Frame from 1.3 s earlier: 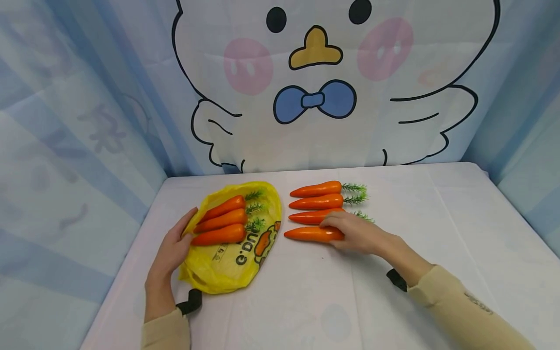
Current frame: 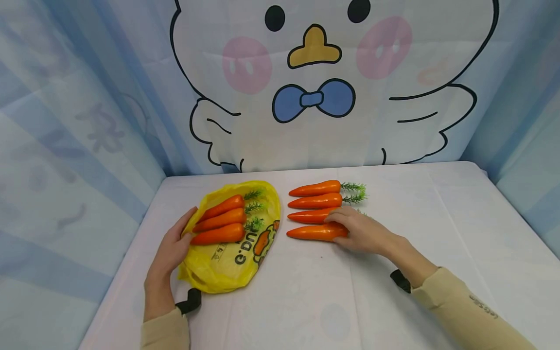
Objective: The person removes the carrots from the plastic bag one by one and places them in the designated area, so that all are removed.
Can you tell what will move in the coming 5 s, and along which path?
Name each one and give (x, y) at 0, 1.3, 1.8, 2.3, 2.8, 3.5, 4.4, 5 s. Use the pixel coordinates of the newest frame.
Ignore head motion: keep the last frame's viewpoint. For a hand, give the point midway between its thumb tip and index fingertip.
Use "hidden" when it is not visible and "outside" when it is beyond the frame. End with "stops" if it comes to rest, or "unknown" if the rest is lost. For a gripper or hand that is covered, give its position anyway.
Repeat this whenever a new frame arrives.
orange toy carrot: (221, 234) (221, 234) (221, 234) (221, 234) (218, 235) (218, 236) (218, 236) (230, 221)
right hand: (330, 230) (280, 210) (250, 219) (231, 229) (223, 236) (226, 237) (224, 235) (246, 222)

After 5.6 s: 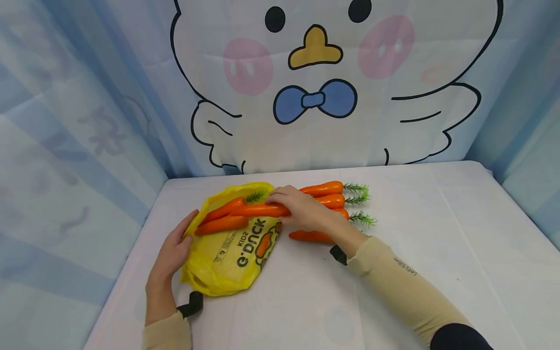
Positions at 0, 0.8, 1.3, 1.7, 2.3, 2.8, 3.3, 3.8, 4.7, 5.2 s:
orange toy carrot: (263, 210) (308, 191) (335, 182) (355, 179) (379, 178) (397, 184) (395, 190) (392, 189) stops
right hand: (274, 212) (317, 194) (343, 186) (362, 181) (385, 180) (402, 186) (398, 189) (394, 188) (331, 191) (275, 204)

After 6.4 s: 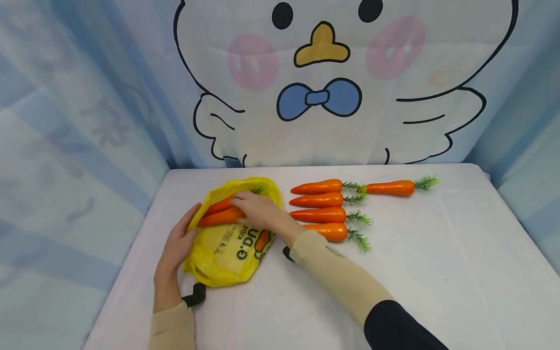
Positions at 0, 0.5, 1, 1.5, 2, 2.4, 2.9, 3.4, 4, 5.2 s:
orange toy carrot: (224, 217) (223, 219) (221, 221) (229, 214) (260, 207) (286, 196) (325, 188) (352, 189) (371, 194) (394, 209)
right hand: (234, 213) (231, 217) (230, 217) (241, 212) (273, 206) (300, 197) (338, 191) (359, 191) (378, 196) (401, 208)

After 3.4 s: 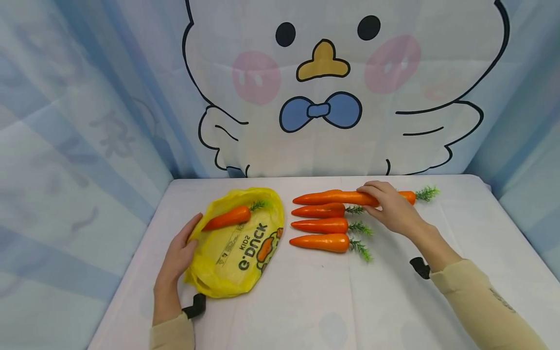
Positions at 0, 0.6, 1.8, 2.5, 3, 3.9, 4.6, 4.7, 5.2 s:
orange toy carrot: (353, 197) (372, 203) (395, 217) stops
right hand: (361, 201) (379, 205) (402, 217) (401, 216) (397, 211) (343, 193) (301, 188) (295, 188) (268, 190)

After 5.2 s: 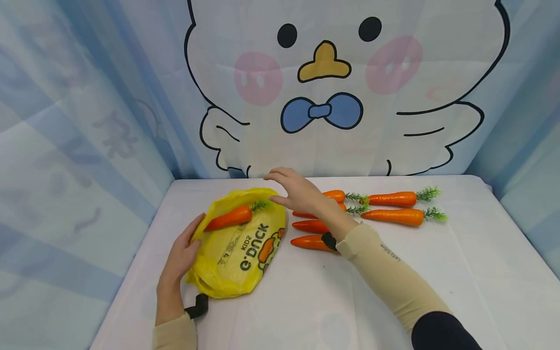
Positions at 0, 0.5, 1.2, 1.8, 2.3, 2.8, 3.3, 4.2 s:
orange toy carrot: (231, 218) (231, 218) (231, 218) (229, 220) (228, 222) (228, 224) (234, 218) (276, 204)
right hand: (269, 190) (253, 200) (237, 212) (235, 218) (234, 219) (236, 219) (243, 214) (287, 203)

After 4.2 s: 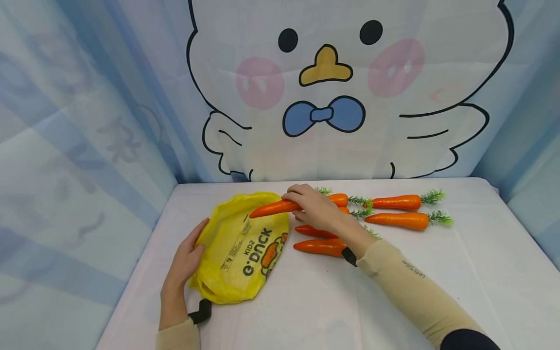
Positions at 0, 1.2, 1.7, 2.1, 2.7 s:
orange toy carrot: (278, 207) (344, 206) (375, 213) (391, 221) (401, 231)
right hand: (289, 207) (356, 207) (383, 214) (402, 224) (411, 232)

